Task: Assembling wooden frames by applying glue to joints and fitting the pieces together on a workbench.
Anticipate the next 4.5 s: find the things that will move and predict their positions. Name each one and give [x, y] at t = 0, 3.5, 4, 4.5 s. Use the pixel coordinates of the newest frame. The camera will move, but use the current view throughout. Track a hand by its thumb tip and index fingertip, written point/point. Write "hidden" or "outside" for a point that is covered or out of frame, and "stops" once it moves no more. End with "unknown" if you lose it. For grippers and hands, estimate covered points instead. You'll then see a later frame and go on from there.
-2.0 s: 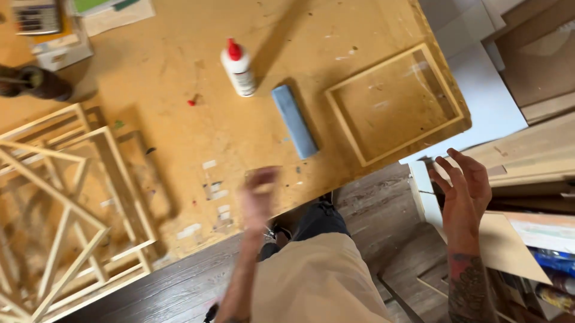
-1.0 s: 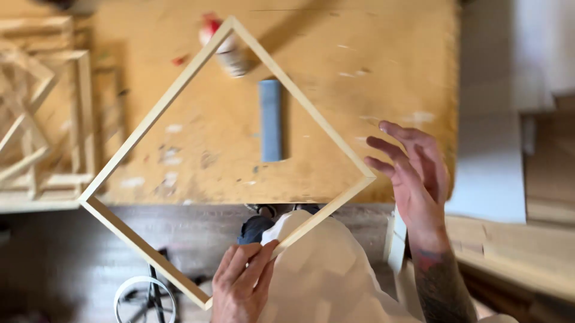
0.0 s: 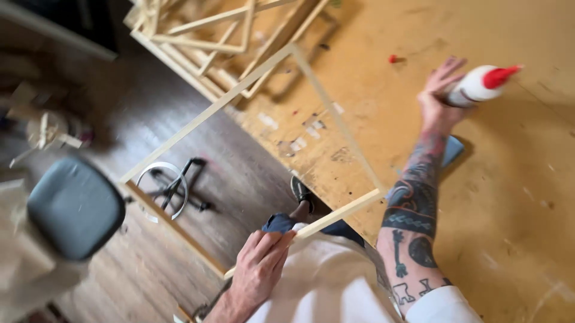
rectangular light wooden frame: [255, 170] [332, 119] stops
left hand: [289, 245]/[290, 232] [313, 205]/[316, 195] [295, 204]/[307, 194] [303, 200]/[312, 193]

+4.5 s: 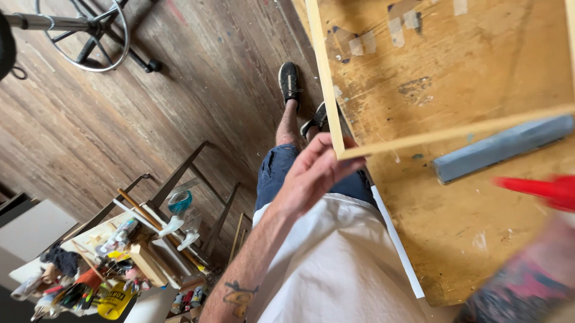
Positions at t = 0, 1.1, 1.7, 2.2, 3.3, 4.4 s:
rectangular light wooden frame: [447, 31] [449, 36] [447, 36] [446, 36] [467, 2] outside
white glue bottle with red nozzle: hidden [480, 121] [473, 121] [472, 119] outside outside
left hand: [332, 154]/[344, 142] [355, 121]/[360, 101] [356, 122]/[358, 101] [356, 121]/[358, 102] [366, 125]/[369, 99] outside

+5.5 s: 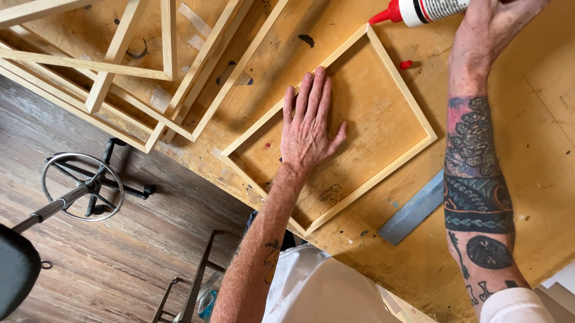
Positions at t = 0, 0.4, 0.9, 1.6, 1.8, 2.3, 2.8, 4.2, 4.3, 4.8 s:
rectangular light wooden frame: [331, 135] [336, 134] [337, 131] [337, 130] [338, 131] [338, 131] [338, 131] outside outside outside
white glue bottle with red nozzle: [442, 6] outside outside outside outside outside outside outside stops
left hand: [346, 124]/[330, 78] [353, 123]/[327, 78] [351, 118]/[326, 74] [349, 118]/[325, 74] [350, 117]/[327, 75] [350, 117]/[326, 74] [350, 121]/[324, 76] outside outside outside
right hand: outside outside [546, 140]/outside [550, 142]/outside [545, 144]/outside [547, 143]/outside outside [491, 266]/[488, 233] outside outside

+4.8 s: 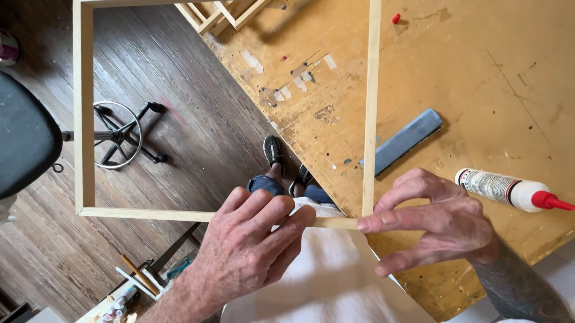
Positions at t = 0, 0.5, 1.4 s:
rectangular light wooden frame: [226, 108] [206, 104] [176, 135]
left hand: [301, 222]/[308, 213] [300, 228]/[303, 214] [298, 233]/[297, 216]
right hand: [375, 273]/[372, 219] [366, 276]/[388, 237] [360, 300]/[398, 256]

